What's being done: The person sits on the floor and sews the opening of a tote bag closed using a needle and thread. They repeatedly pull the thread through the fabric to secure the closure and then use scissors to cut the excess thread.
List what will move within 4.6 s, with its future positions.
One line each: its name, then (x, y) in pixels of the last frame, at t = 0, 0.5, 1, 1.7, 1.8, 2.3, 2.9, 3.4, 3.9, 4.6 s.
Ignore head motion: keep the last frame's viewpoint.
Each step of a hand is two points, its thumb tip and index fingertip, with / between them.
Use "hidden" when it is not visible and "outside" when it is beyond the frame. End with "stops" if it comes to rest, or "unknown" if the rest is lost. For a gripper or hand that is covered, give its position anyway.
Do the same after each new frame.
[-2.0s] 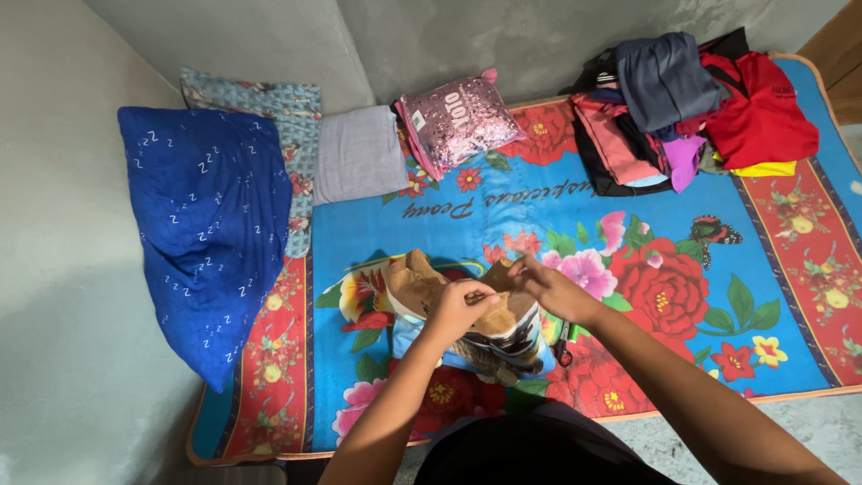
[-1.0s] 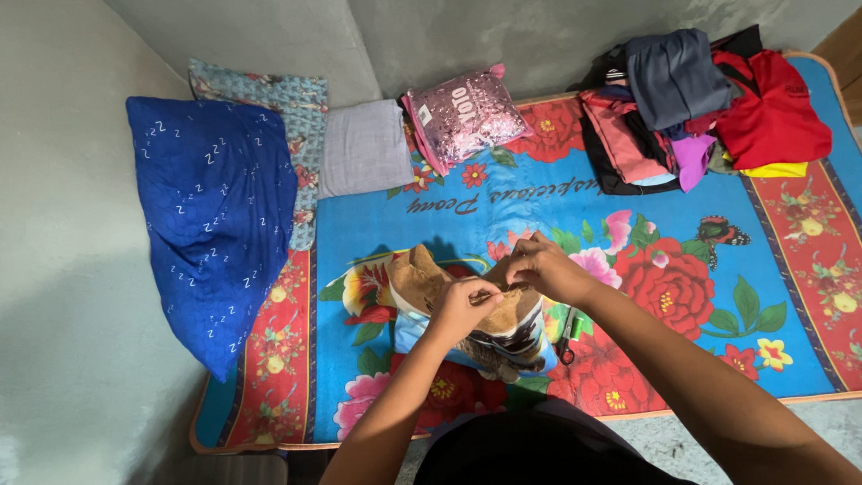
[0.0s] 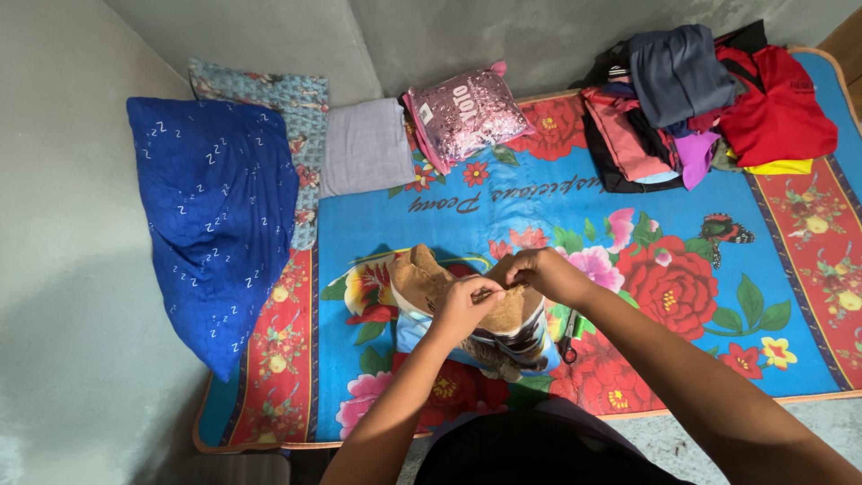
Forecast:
sewing needle with thread: (506, 286) (501, 283) (500, 284) (521, 258) (542, 241) (572, 237) (529, 261) (509, 284) (501, 286) (502, 285)
left hand: (501, 295)/(498, 291) (499, 289)/(495, 286) (498, 288)/(496, 286) (487, 284)/(486, 281) (474, 280)/(472, 278) (427, 276)/(419, 276) (469, 270)/(467, 267) (481, 287)/(480, 278) (486, 289)/(482, 281) (488, 288)/(485, 282)
right hand: (518, 282)/(508, 280) (512, 296)/(501, 285) (507, 292)/(505, 284) (524, 256)/(524, 256) (548, 234)/(545, 238) (562, 237)/(562, 244) (528, 273)/(528, 265) (513, 297)/(514, 292) stops

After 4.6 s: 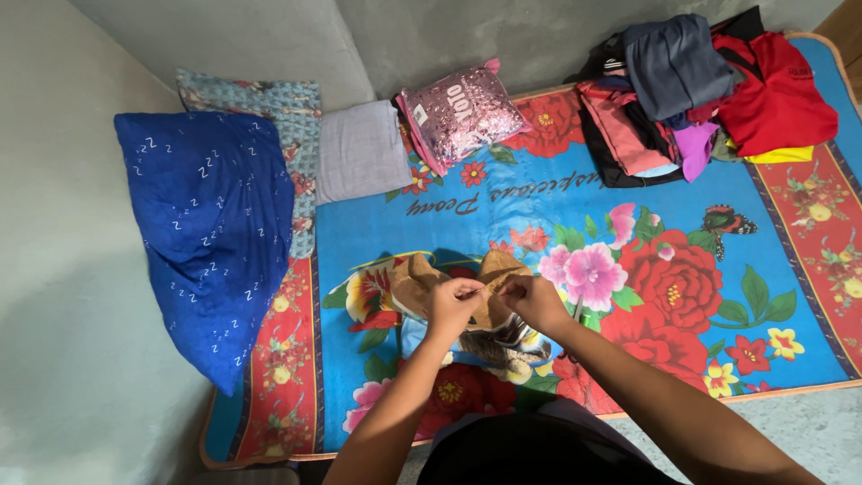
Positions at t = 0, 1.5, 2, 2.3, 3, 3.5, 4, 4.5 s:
sewing needle with thread: (498, 288) (505, 284) (566, 208) (578, 188) (516, 234) (497, 285) (505, 279) (507, 279)
left hand: (485, 292)/(481, 286) (500, 301)/(500, 293) (465, 292)/(465, 285) (441, 296)/(439, 290) (472, 293)/(469, 287) (492, 302)/(485, 291) (472, 302)/(472, 297) (470, 305)/(470, 297)
right hand: (504, 299)/(504, 293) (509, 287)/(504, 284) (566, 200)/(560, 210) (575, 186)/(577, 203) (523, 241)/(522, 243) (500, 294)/(499, 287) (505, 291)/(507, 290) (505, 290)/(507, 291)

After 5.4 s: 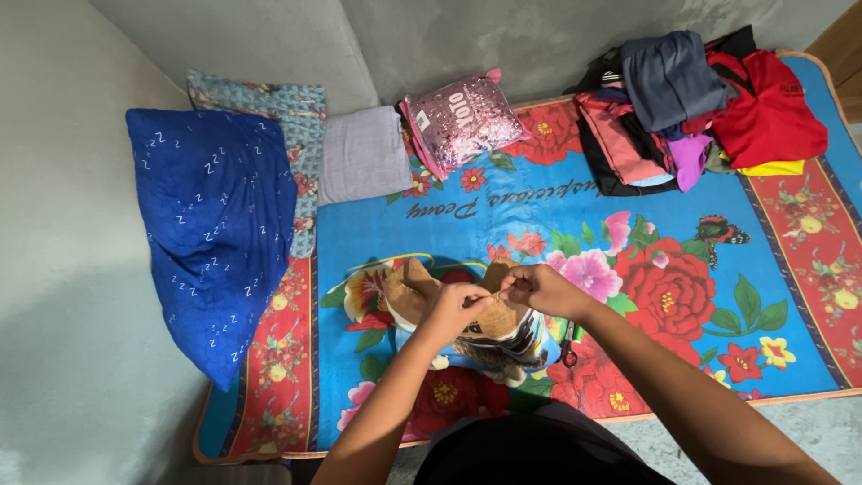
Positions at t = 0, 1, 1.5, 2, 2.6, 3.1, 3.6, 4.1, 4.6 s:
brown and blue printed tote bag: (475, 321) (472, 325) (471, 324) (472, 324) (473, 324) (472, 323) (474, 321) (464, 313) (460, 307)
sewing needle with thread: (502, 288) (494, 288) (496, 291) (494, 297) (484, 280) (488, 286) (502, 278) (524, 293) (504, 308)
left hand: (493, 300)/(489, 297) (491, 307)/(489, 303) (492, 308)/(490, 303) (490, 308)/(489, 303) (493, 306)/(490, 302) (489, 299)/(488, 294) (478, 297)/(480, 292) (430, 277)/(425, 275) (422, 275)/(417, 274)
right hand: (506, 295)/(503, 293) (505, 292)/(498, 285) (505, 294)/(498, 290) (505, 300)/(492, 298) (498, 283)/(487, 279) (508, 298)/(491, 287) (504, 281)/(502, 278) (539, 311)/(523, 300) (519, 308)/(506, 324)

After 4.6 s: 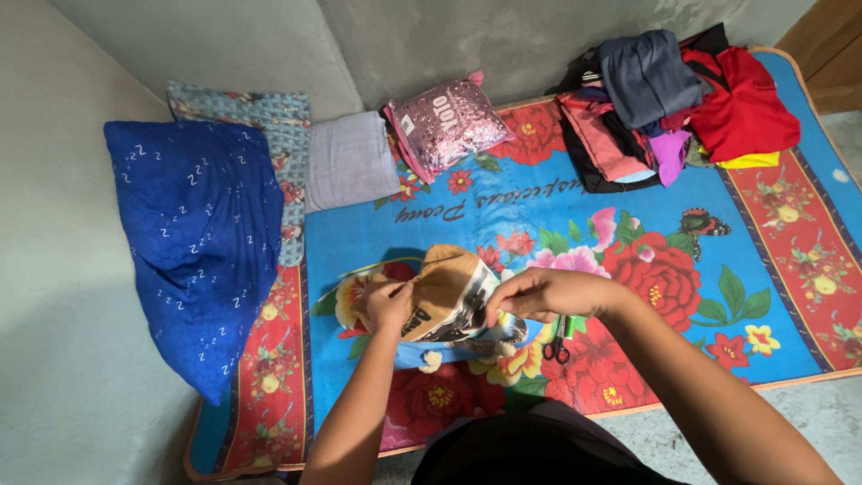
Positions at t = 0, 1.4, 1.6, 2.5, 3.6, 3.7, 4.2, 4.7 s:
sewing needle with thread: (490, 313) (484, 278) (486, 277) (493, 297) (547, 294) (547, 278) (469, 286) (470, 312)
left hand: (410, 283)/(405, 282) (453, 299)/(452, 293) (455, 297)/(451, 293) (456, 294)/(454, 289) (446, 296)/(445, 291) (453, 296)/(451, 291) (465, 304)/(464, 296) (452, 296)/(450, 290)
right hand: (505, 312)/(493, 328) (477, 298)/(485, 285) (477, 295)/(485, 284) (483, 308)/(487, 295) (547, 296)/(546, 301) (543, 274)/(541, 277) (472, 286)/(469, 284) (481, 323)/(474, 317)

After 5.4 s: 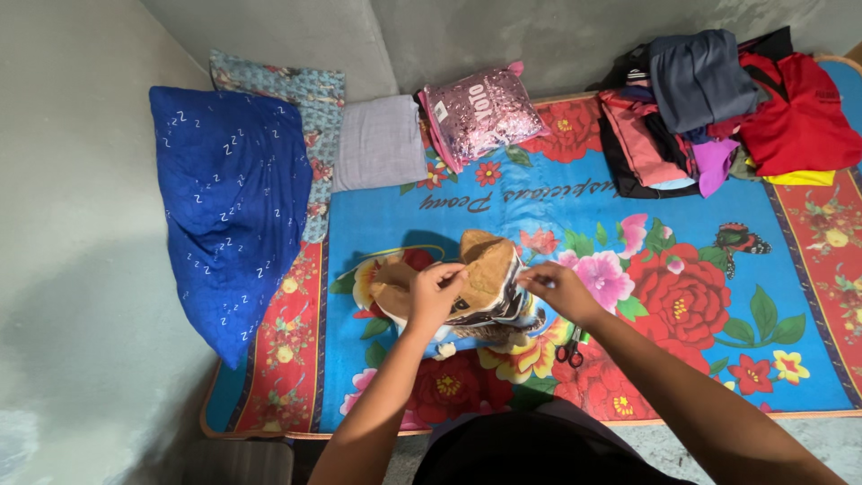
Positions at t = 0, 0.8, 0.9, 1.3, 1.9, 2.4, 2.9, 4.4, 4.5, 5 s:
brown and blue printed tote bag: (465, 299) (465, 299) (466, 299) (468, 301) (450, 297) (451, 298) (452, 299) (474, 320) stops
sewing needle with thread: (521, 279) (527, 279) (537, 276) (497, 277) (511, 299) (524, 292) (527, 284) (563, 111) (565, 119) (493, 295)
left hand: (465, 274)/(465, 268) (465, 270)/(465, 264) (465, 269)/(465, 264) (471, 273)/(471, 268) (446, 263)/(447, 257) (440, 261)/(440, 257) (449, 265)/(450, 259) (487, 312)/(486, 303) (485, 313)/(484, 304) (490, 306)/(486, 296)
right hand: (525, 287)/(523, 282) (525, 278)/(531, 272) (536, 277)/(546, 270) (521, 302)/(493, 283) (536, 310)/(508, 305) (559, 311)/(523, 294) (539, 302)/(520, 285) (558, 100)/(559, 105) (560, 112)/(563, 118) (495, 305)/(494, 295)

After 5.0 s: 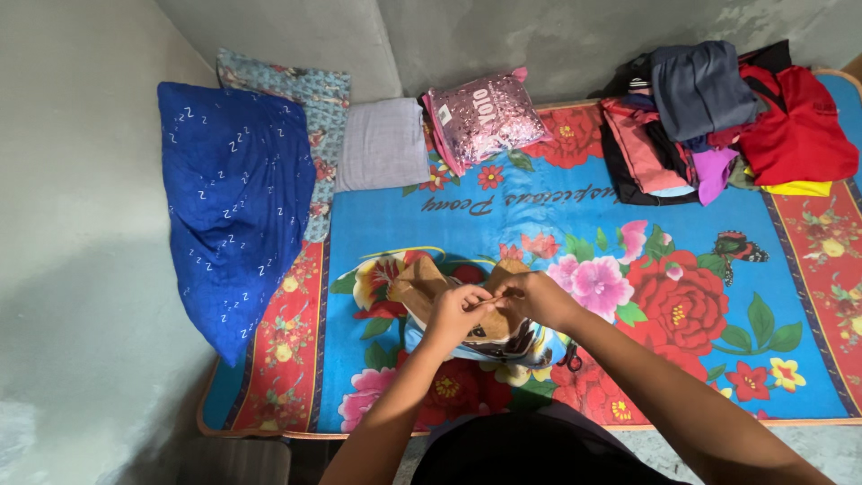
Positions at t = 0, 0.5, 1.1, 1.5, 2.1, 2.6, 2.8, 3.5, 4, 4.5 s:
sewing needle with thread: (496, 296) (513, 286) (515, 286) (513, 287) (521, 259) (504, 282) (503, 284) (505, 292) (507, 291) (500, 283)
left hand: (493, 308)/(489, 298) (479, 308)/(472, 306) (497, 304)/(488, 294) (499, 297)/(493, 290) (502, 305)/(498, 301) (502, 306)/(497, 300) (502, 304)/(497, 299) (502, 304)/(497, 299) (504, 302)/(500, 294) (499, 297)/(495, 291)
right hand: (498, 306)/(497, 297) (512, 299)/(514, 292) (513, 297)/(513, 293) (512, 298)/(513, 296) (527, 269)/(522, 264) (512, 283)/(508, 284) (513, 287)/(507, 290) (513, 292)/(509, 295) (514, 291)/(509, 294) (516, 287)/(503, 283)

